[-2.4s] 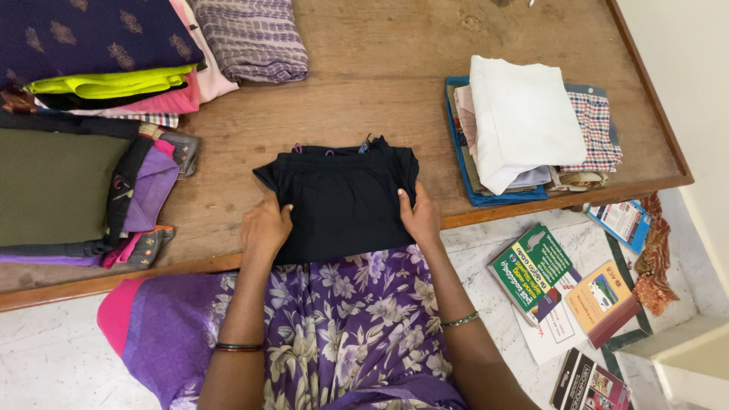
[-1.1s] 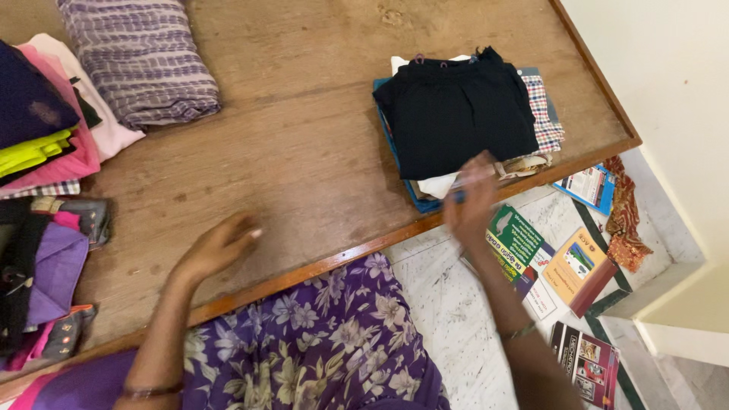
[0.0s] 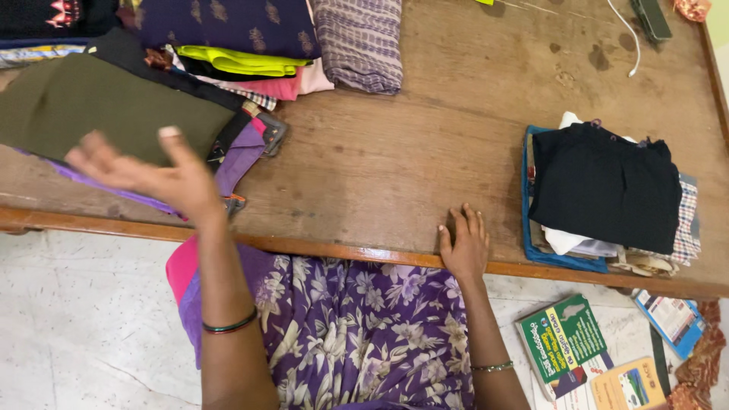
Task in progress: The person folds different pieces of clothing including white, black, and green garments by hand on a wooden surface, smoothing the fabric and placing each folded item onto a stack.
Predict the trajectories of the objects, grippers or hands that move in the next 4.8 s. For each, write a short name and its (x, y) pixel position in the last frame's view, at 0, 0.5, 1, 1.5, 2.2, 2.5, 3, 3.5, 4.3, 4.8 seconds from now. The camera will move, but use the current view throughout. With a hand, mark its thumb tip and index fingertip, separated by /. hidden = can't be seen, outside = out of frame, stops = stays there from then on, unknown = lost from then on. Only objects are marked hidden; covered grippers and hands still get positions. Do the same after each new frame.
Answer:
olive green garment: (108, 110) (111, 117) (109, 119) (167, 114) (417, 195) (398, 191) (397, 189) (406, 195) stops
left hand: (161, 129)/(83, 144) (134, 138)/(100, 161) (102, 139)/(87, 126) (240, 145)/(195, 110) (347, 204)/(369, 190) (341, 201)/(337, 187) (341, 178)/(325, 165) (369, 198)/(366, 184) (357, 183)/(338, 177) (350, 168)/(328, 150)
right hand: (442, 227)/(454, 209) (444, 227)/(455, 209) (444, 227)/(455, 210) (445, 228)/(455, 211) (459, 231)/(461, 230) (483, 226)/(483, 220) (452, 224)/(466, 221) (462, 223)/(484, 214) (472, 226)/(472, 216) (471, 225)/(473, 220)

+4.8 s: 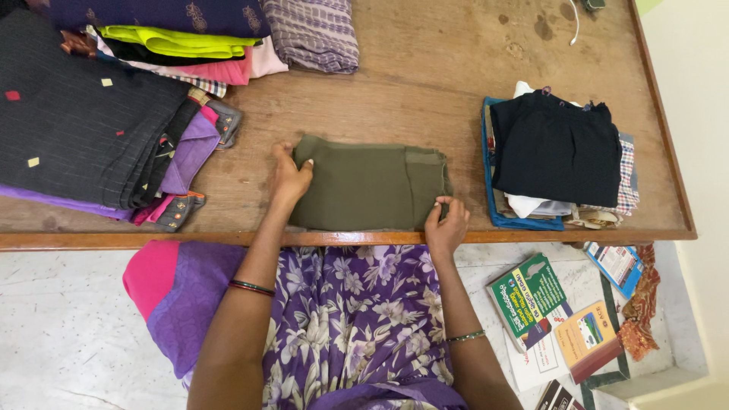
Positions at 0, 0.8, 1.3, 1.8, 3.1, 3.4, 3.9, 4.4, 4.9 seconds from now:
olive green garment: (370, 184) (367, 187) (372, 186) (364, 183) (364, 183) (364, 183) (364, 183) (361, 183) (385, 130)
left hand: (311, 158)/(285, 139) (297, 151)/(290, 147) (309, 156)/(293, 131) (339, 185)/(331, 153) (343, 184)/(324, 150) (349, 195)/(344, 160) (311, 161)/(301, 134) (310, 164)/(298, 145) (311, 173)/(324, 157)
right hand: (437, 206)/(439, 200) (439, 195)/(448, 194) (448, 192)/(468, 178) (336, 190)/(350, 159) (417, 177)/(435, 157) (345, 185)/(354, 152) (399, 159)/(406, 141) (396, 160)/(405, 152) (435, 171)/(440, 157)

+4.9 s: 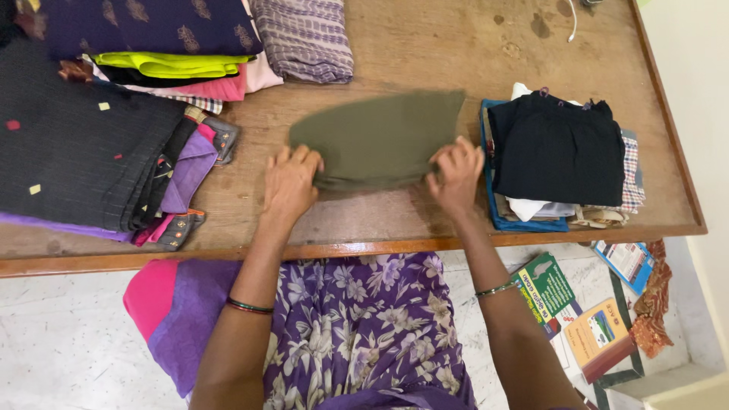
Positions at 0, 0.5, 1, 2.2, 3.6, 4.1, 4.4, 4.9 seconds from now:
olive green garment: (376, 139) (357, 174) (357, 174) (357, 174) (382, 133) (361, 165) (363, 169) (368, 172)
left hand: (305, 184)/(317, 167) (293, 213)/(300, 204) (335, 222)/(318, 163) (367, 226)/(348, 179) (310, 176)/(328, 162) (296, 200)/(307, 196) (304, 202)/(307, 188) (308, 184)/(296, 163)
right hand: (431, 174)/(435, 160) (437, 207)/(440, 183) (316, 193)/(321, 157) (366, 160)/(369, 138) (459, 166)/(459, 157) (429, 207)/(436, 199) (438, 208)/(443, 205) (418, 230)/(427, 231)

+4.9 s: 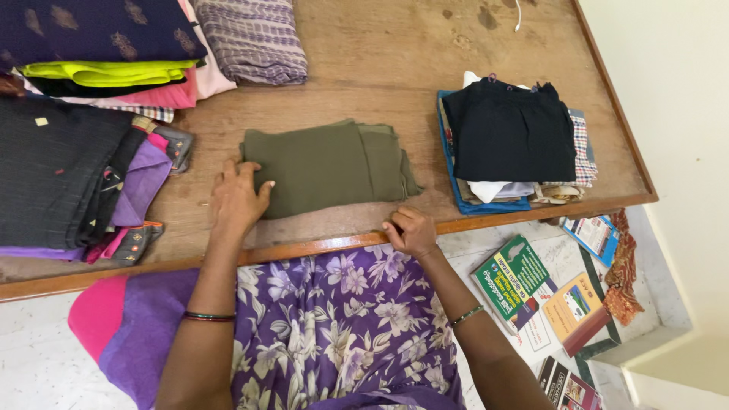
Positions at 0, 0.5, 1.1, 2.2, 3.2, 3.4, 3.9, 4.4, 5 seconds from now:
left hand: (269, 186)/(256, 166) (315, 254)/(306, 228) (320, 254)/(297, 237) (260, 192)/(228, 164) (256, 183)/(235, 143) (247, 189)/(236, 153) (248, 198)/(232, 151) (306, 180)/(298, 142) (320, 183)/(306, 150)
right hand: (384, 221)/(393, 222) (384, 212)/(391, 218) (377, 213)/(383, 215) (352, 193)/(349, 163) (360, 165)/(366, 153) (360, 164)/(374, 161) (357, 171)/(370, 173) (310, 193)/(309, 155) (349, 161)/(365, 129)

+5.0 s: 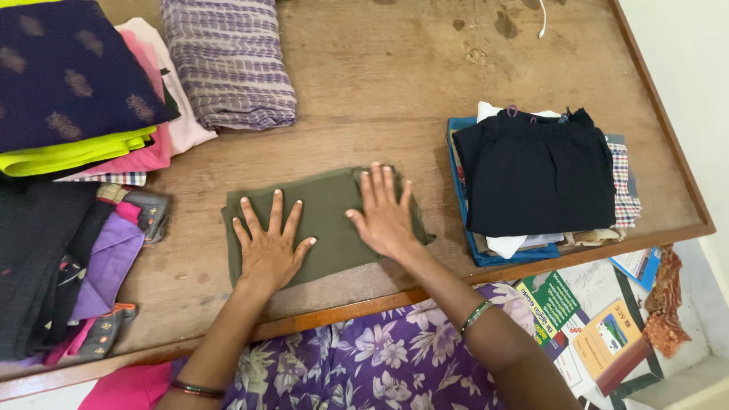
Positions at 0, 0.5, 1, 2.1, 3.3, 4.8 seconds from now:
left hand: (313, 240)/(297, 202) (314, 240)/(299, 203) (314, 239)/(300, 202) (309, 235)/(295, 197) (222, 205)/(205, 172) (235, 202)/(231, 183)
right hand: (347, 211)/(364, 172) (355, 201)/(374, 167) (351, 198)/(373, 158) (325, 238)/(323, 199) (334, 220)/(343, 183) (337, 218)/(350, 182)

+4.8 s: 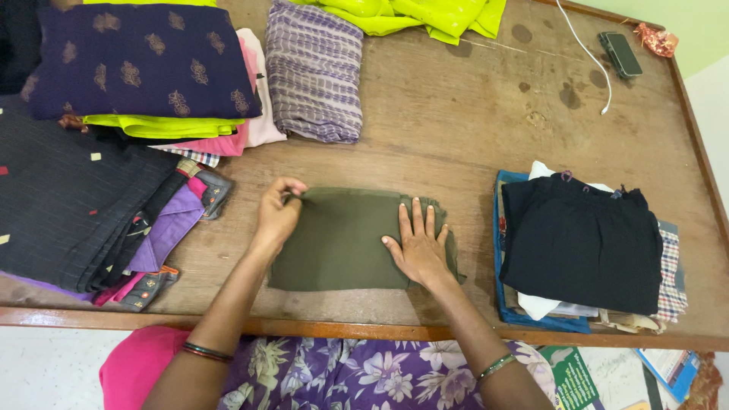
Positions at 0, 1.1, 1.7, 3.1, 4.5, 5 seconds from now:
olive green garment: (359, 239) (364, 239) (368, 243) outside (620, 249) (620, 249)
left hand: (298, 201)/(300, 184) (306, 233)/(289, 190) (308, 243)/(274, 188) (696, 138)/(683, 135) (530, 246)/(540, 212) (284, 229)/(265, 188)
right hand: (385, 236)/(403, 206) (392, 226)/(407, 197) (398, 232)/(410, 202) (421, 295)/(427, 286) (410, 288)/(410, 271) (411, 290)/(416, 275)

